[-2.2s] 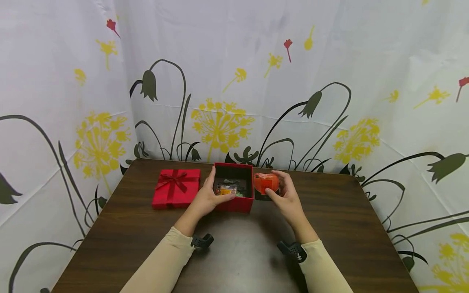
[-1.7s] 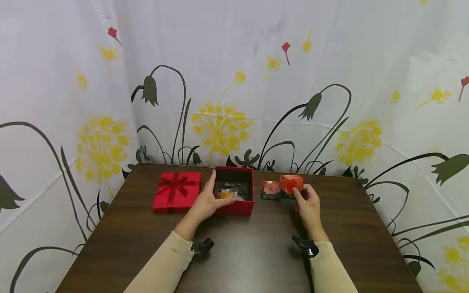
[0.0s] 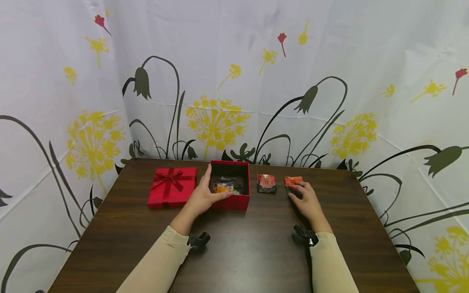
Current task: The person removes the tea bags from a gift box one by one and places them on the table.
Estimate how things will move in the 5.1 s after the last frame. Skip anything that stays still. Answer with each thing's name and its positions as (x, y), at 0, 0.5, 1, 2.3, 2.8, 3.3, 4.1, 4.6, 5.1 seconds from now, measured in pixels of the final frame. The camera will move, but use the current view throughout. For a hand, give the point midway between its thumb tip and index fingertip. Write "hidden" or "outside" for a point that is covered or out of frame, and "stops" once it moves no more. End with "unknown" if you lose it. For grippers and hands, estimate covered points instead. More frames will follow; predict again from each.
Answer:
right hand: (279, 190) (278, 190) (277, 190) (278, 175) (245, 165) (224, 159) (218, 168) (217, 177) (215, 181)

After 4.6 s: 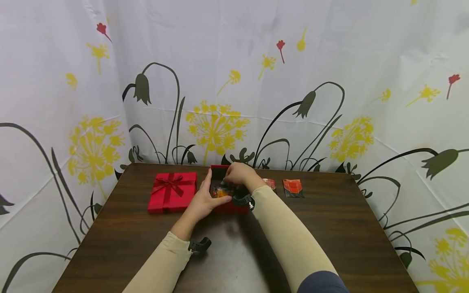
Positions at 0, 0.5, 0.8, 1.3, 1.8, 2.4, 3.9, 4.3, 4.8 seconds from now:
tea bag with yellow label: (222, 192) (222, 192) (220, 192) (219, 193) (218, 192) (219, 186) (239, 176) (259, 185) (288, 177)
right hand: (217, 181) (215, 186) (214, 187) (213, 185) (213, 191) (213, 180) (228, 177) (251, 186) (277, 179)

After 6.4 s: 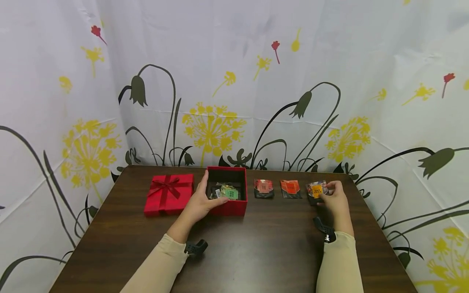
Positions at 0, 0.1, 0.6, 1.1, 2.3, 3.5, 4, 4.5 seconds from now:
right hand: (311, 190) (309, 193) (308, 194) (299, 193) (297, 193) (294, 188) (279, 182) (247, 189)

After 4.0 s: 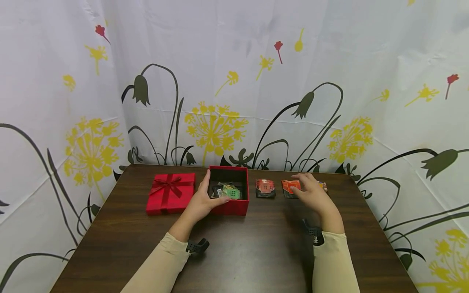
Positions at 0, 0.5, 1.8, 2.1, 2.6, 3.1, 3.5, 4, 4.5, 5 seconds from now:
right hand: (281, 182) (249, 188) (219, 175) (216, 178) (218, 182) (218, 185) (218, 188) (218, 192) (219, 194) (213, 187)

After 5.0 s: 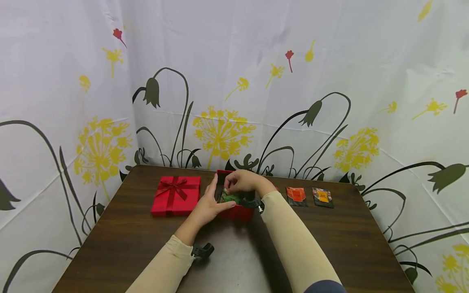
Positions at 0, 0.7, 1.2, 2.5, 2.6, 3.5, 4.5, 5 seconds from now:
tea bag with green label: (229, 198) (227, 188) (233, 179) (274, 209) (275, 212) (271, 220) stops
right hand: (219, 191) (221, 178) (235, 172) (272, 203) (272, 205) (263, 216) stops

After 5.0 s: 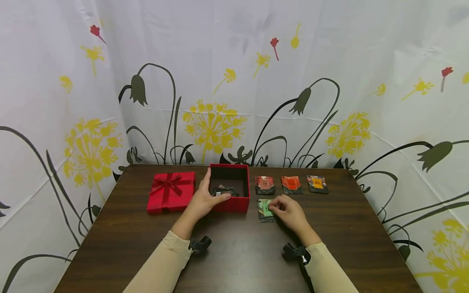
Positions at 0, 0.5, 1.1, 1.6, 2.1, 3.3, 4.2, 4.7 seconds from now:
right hand: (260, 207) (260, 207) (277, 188) (252, 160) (221, 152) (210, 173) (208, 191) (208, 188)

